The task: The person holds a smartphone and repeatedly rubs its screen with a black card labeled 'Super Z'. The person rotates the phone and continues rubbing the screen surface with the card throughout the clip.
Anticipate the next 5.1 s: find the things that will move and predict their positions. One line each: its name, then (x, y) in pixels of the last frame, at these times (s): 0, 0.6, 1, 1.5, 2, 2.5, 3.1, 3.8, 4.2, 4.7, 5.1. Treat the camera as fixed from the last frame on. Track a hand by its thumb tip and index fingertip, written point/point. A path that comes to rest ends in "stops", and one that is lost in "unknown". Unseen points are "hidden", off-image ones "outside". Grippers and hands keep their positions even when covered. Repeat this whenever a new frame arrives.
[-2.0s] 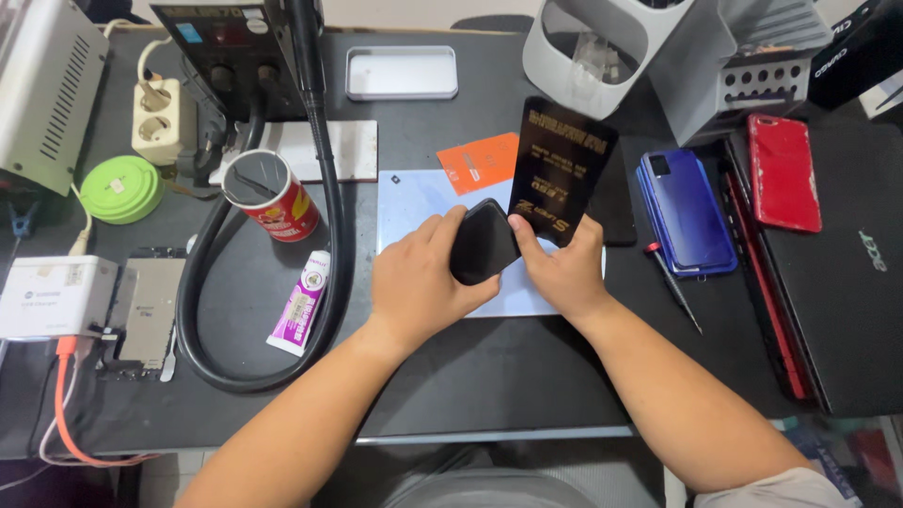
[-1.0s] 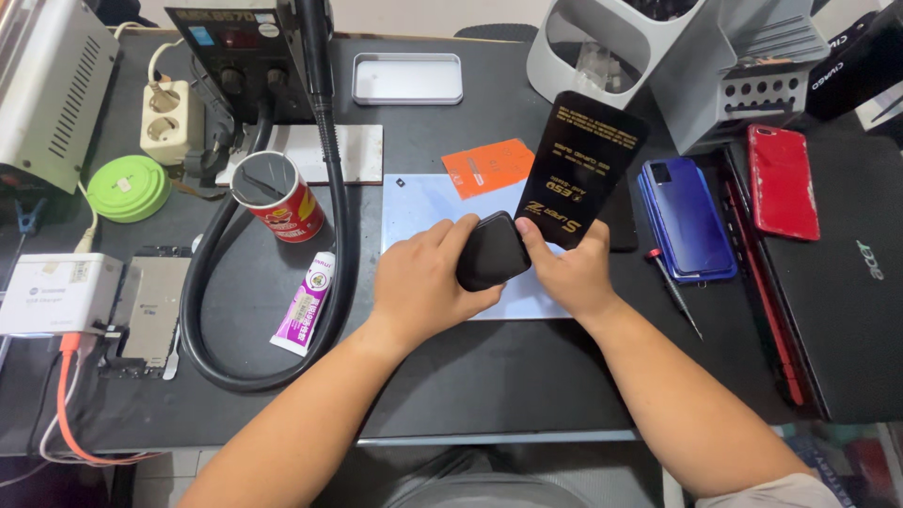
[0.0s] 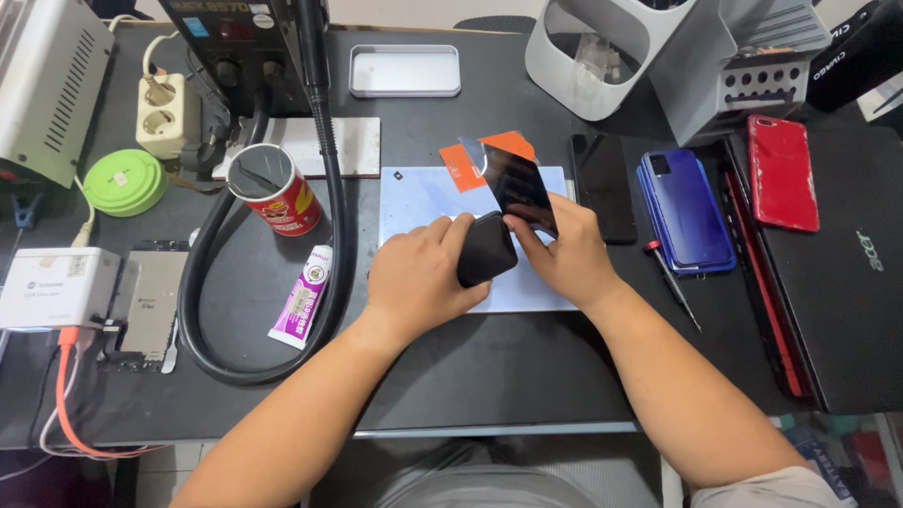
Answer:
black smartphone: (474, 254) (471, 261) (447, 248) (470, 255) (470, 255) (469, 253) (469, 259) (468, 259) (469, 260) (468, 257) (469, 250)
black 'Super Z' card: (516, 186) (617, 146) (614, 196) (605, 156) (590, 159) (584, 159) (579, 165) (575, 165) (578, 162) (578, 160) (612, 165)
left hand: (480, 278)/(467, 219) (496, 294)/(467, 229) (462, 296)/(468, 216) (477, 284)/(474, 218) (478, 281)/(474, 219) (480, 280)/(473, 215) (479, 289)/(473, 222) (479, 289)/(471, 223) (479, 293)/(474, 226) (479, 292)/(472, 223) (478, 269)/(474, 214)
right hand: (507, 221)/(515, 202) (539, 209)/(541, 204) (541, 210)/(543, 205) (532, 216)/(533, 209) (521, 220)/(526, 218) (521, 224)/(524, 217) (519, 226)/(525, 217) (517, 228)/(523, 218) (519, 227)/(524, 221) (520, 227)/(523, 220) (529, 228)/(529, 223)

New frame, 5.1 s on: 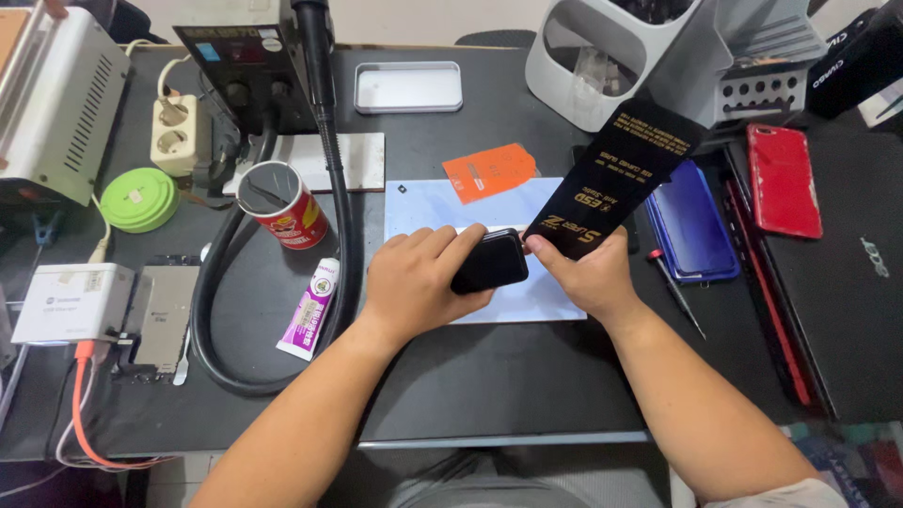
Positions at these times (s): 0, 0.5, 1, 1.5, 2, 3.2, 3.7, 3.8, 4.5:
black smartphone: (474, 264) (472, 265) (474, 269) (472, 267) (475, 265) (472, 271) (468, 280) stops
black 'Super Z' card: (614, 179) (589, 206) (577, 188) (571, 201) (560, 192) (535, 222) (515, 236) (513, 240) (545, 197)
left hand: (483, 282)/(478, 228) (478, 287)/(476, 230) (478, 290)/(472, 232) (478, 288)/(472, 231) (480, 288)/(468, 227) (483, 304)/(469, 235) (482, 315)/(474, 244) stops
right hand: (533, 241)/(533, 236) (520, 244)/(527, 234) (519, 244)/(526, 228) (516, 246)/(521, 234) (513, 236)/(518, 222) (514, 243)/(523, 234) (518, 254)/(522, 239) (517, 257)/(522, 242) (513, 248)/(517, 231)

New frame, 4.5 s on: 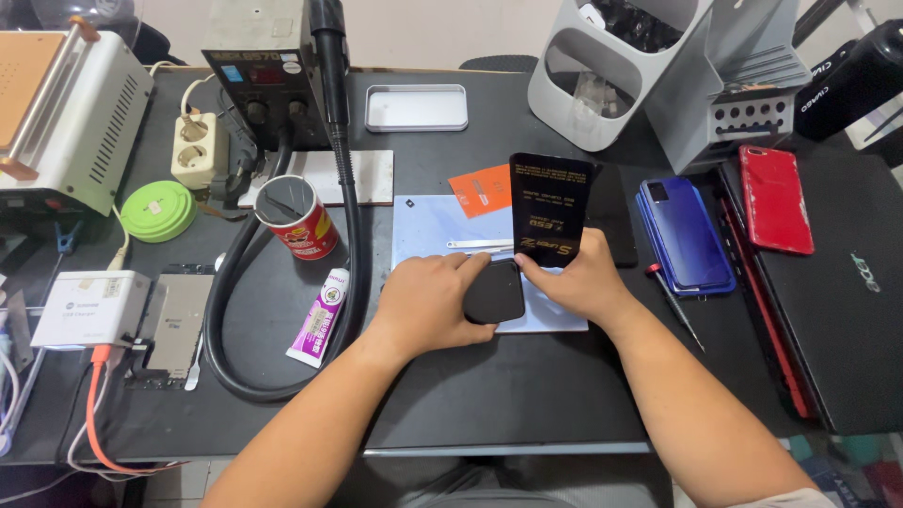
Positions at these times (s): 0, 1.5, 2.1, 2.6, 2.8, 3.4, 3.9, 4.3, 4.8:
black 'Super Z' card: (549, 210) (569, 207) (572, 195) (568, 197) (566, 196) (567, 198) (571, 195) stops
left hand: (488, 330)/(482, 259) (492, 329)/(486, 259) (493, 323)/(487, 254) (493, 321)/(485, 255) (490, 325)/(482, 257) (493, 321)/(483, 256) (494, 317)/(486, 252) (492, 314)/(479, 252) (493, 309)/(484, 248)

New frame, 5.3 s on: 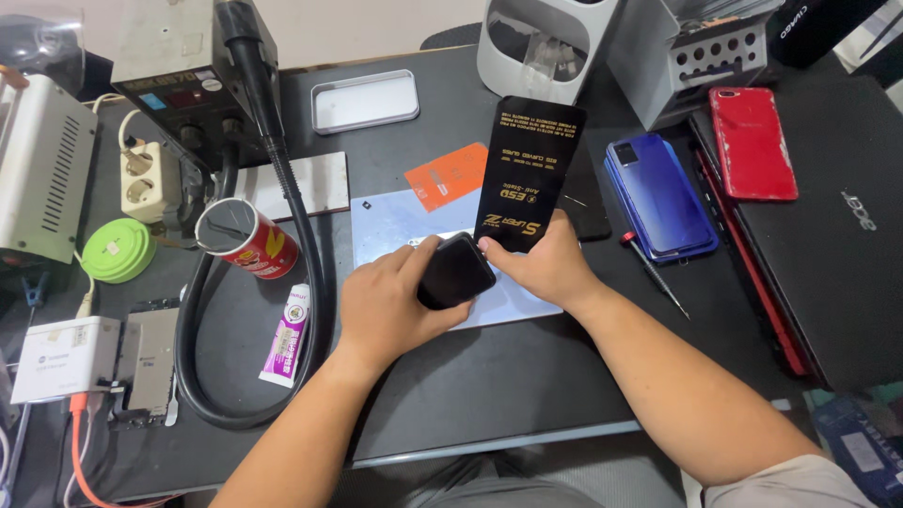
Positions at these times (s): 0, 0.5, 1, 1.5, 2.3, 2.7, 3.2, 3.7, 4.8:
black smartphone: (446, 277) (432, 259) (435, 267) (444, 278) (439, 291) (441, 291) (439, 294) (435, 297) (429, 302)
black 'Super Z' card: (528, 175) (532, 179) (489, 204) (465, 210) (456, 236) (489, 190) (458, 207) (433, 258) (456, 225)
left hand: (467, 299)/(434, 239) (461, 284)/(411, 225) (462, 295)/(418, 234) (471, 307)/(424, 247) (470, 327)/(432, 257) (469, 329)/(438, 259) (468, 333)/(433, 271) (458, 333)/(436, 264) (455, 344)/(424, 274)
right hand: (485, 245)/(494, 223) (484, 249)/(489, 236) (473, 248)/(474, 231) (469, 243)/(480, 233) (470, 245)/(475, 237) (484, 253)/(485, 247) (476, 254)/(477, 252) (474, 264)/(473, 253) (471, 260)/(467, 251)

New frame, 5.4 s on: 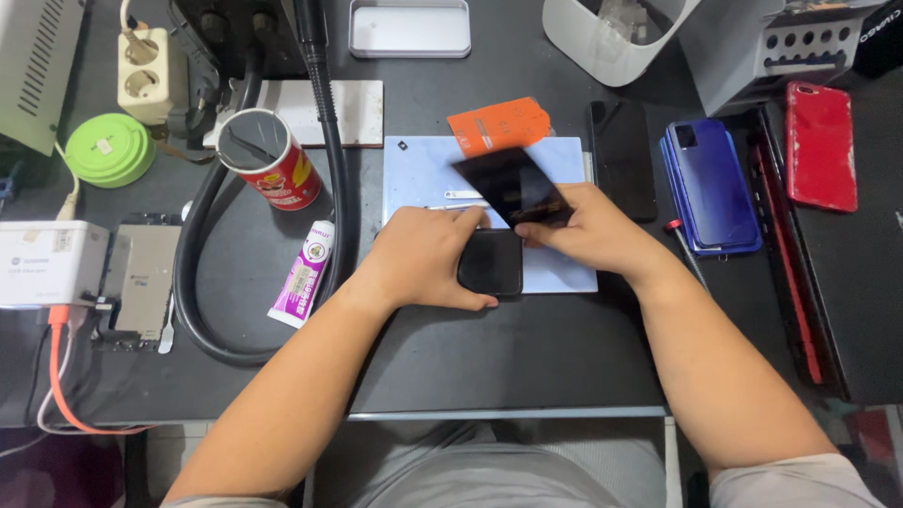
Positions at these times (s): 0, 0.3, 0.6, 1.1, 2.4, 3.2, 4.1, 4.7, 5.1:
black smartphone: (474, 262) (476, 264) (468, 237) (463, 236) (427, 183) (462, 198) (455, 195) (453, 193) (447, 187)
black 'Super Z' card: (514, 188) (526, 161) (561, 120) (535, 136) (531, 140) (514, 128) (496, 126) (522, 73) (582, 166)
left hand: (494, 305)/(478, 226) (486, 303)/(491, 191) (498, 277)/(476, 191) (460, 257)/(486, 214) (463, 204)/(412, 142) (493, 247)/(435, 147) (488, 237)/(424, 146) (489, 234)/(428, 151) (492, 224)/(397, 126)
right hand: (524, 232)/(517, 215) (526, 234)/(526, 227) (560, 187)/(558, 184) (550, 220)/(523, 180) (530, 181)/(565, 139) (514, 184)/(550, 158) (517, 179)/(546, 168) (539, 138)/(551, 113) (508, 204)/(504, 198)

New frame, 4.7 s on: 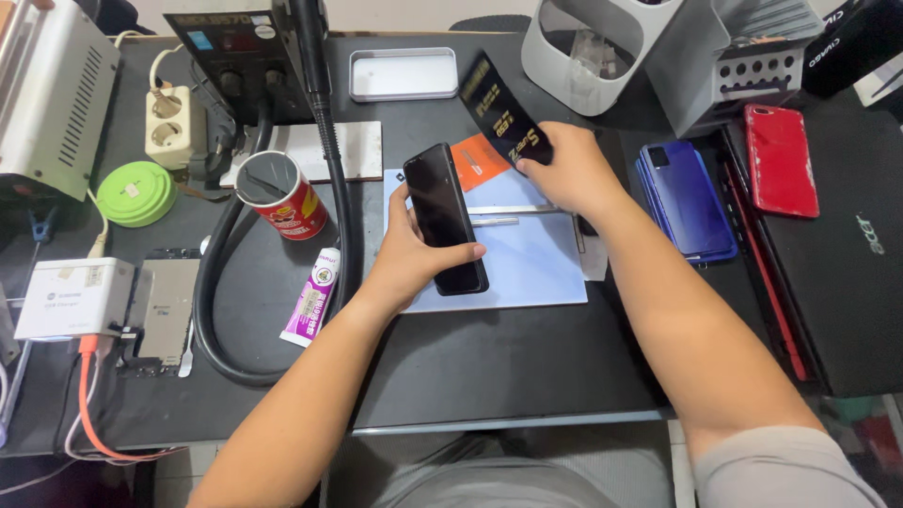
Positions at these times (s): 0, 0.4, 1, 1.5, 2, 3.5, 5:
black smartphone: (444, 217) (438, 212) (433, 206) (433, 204) (434, 203) (399, 203) (415, 211)
black 'Super Z' card: (504, 113) (556, 189) (556, 190) (533, 212) (534, 214) (495, 277) (520, 247)
left hand: (476, 252)/(422, 182) (479, 243)/(394, 160) (482, 239)/(384, 154) (483, 237)/(384, 155) (485, 234)/(386, 156) (456, 223)/(361, 173) (465, 230)/(390, 176)
right hand: (522, 168)/(531, 146) (493, 225)/(489, 219) (490, 233)/(494, 227) (484, 238)/(490, 233) (483, 238)/(488, 235) (479, 259)/(484, 235) (483, 249)/(485, 244)

